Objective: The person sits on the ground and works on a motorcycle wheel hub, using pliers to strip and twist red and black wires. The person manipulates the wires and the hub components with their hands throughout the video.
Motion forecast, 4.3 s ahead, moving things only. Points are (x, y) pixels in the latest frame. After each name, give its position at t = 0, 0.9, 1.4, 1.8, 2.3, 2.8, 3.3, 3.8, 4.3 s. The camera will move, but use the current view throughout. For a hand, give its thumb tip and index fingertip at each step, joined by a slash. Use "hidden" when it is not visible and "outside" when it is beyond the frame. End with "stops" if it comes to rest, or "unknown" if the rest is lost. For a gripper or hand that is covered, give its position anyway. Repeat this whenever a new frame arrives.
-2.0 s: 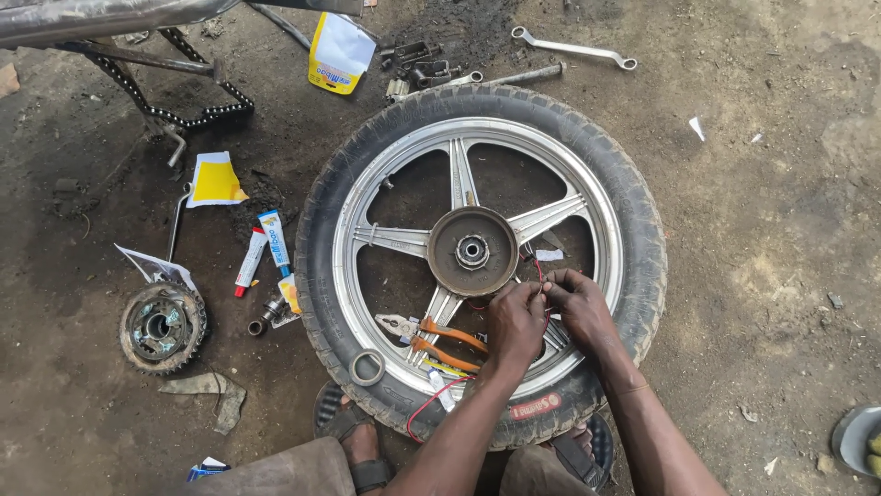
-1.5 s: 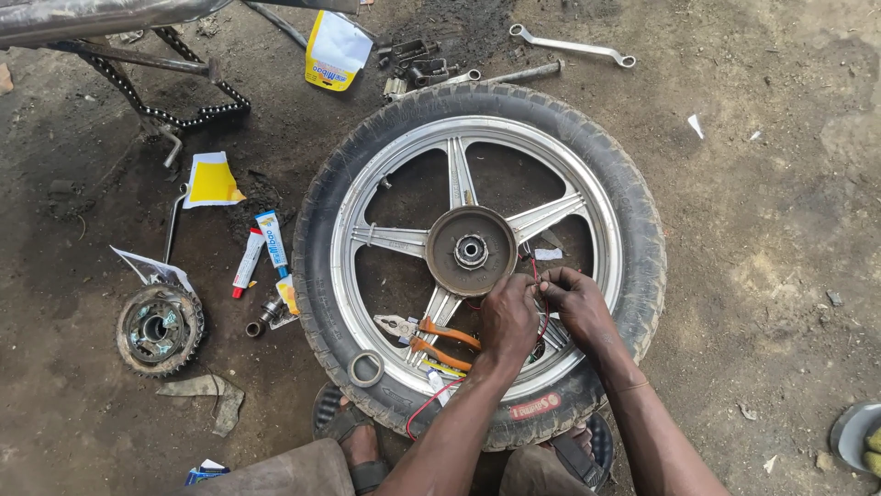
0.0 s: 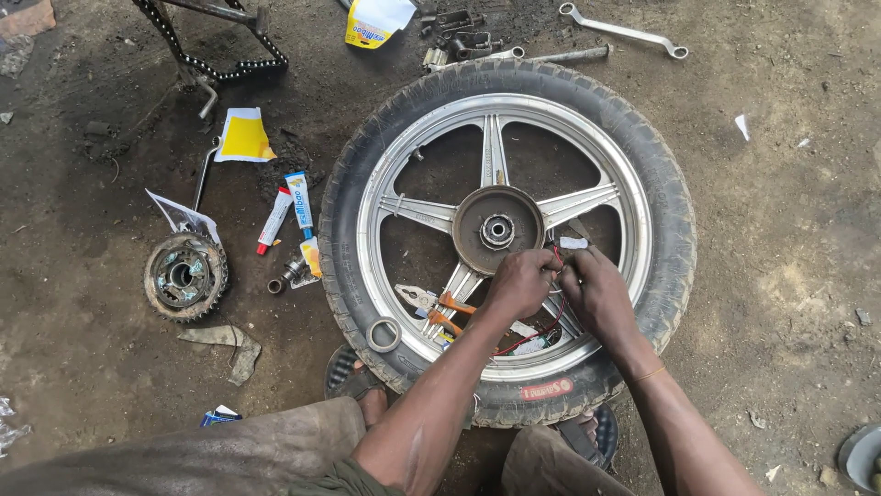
red and black wires with LED modules: (555, 282) (566, 296) (570, 297) (569, 300) (565, 305) (569, 307) stops
right hand: (564, 269)/(566, 273) (584, 284)/(575, 287) (565, 268)/(567, 269) (558, 269)/(569, 266) (562, 263)/(571, 259) (568, 269)/(575, 256) (571, 275)/(575, 259) (572, 267)/(570, 266) (566, 270)/(568, 271)

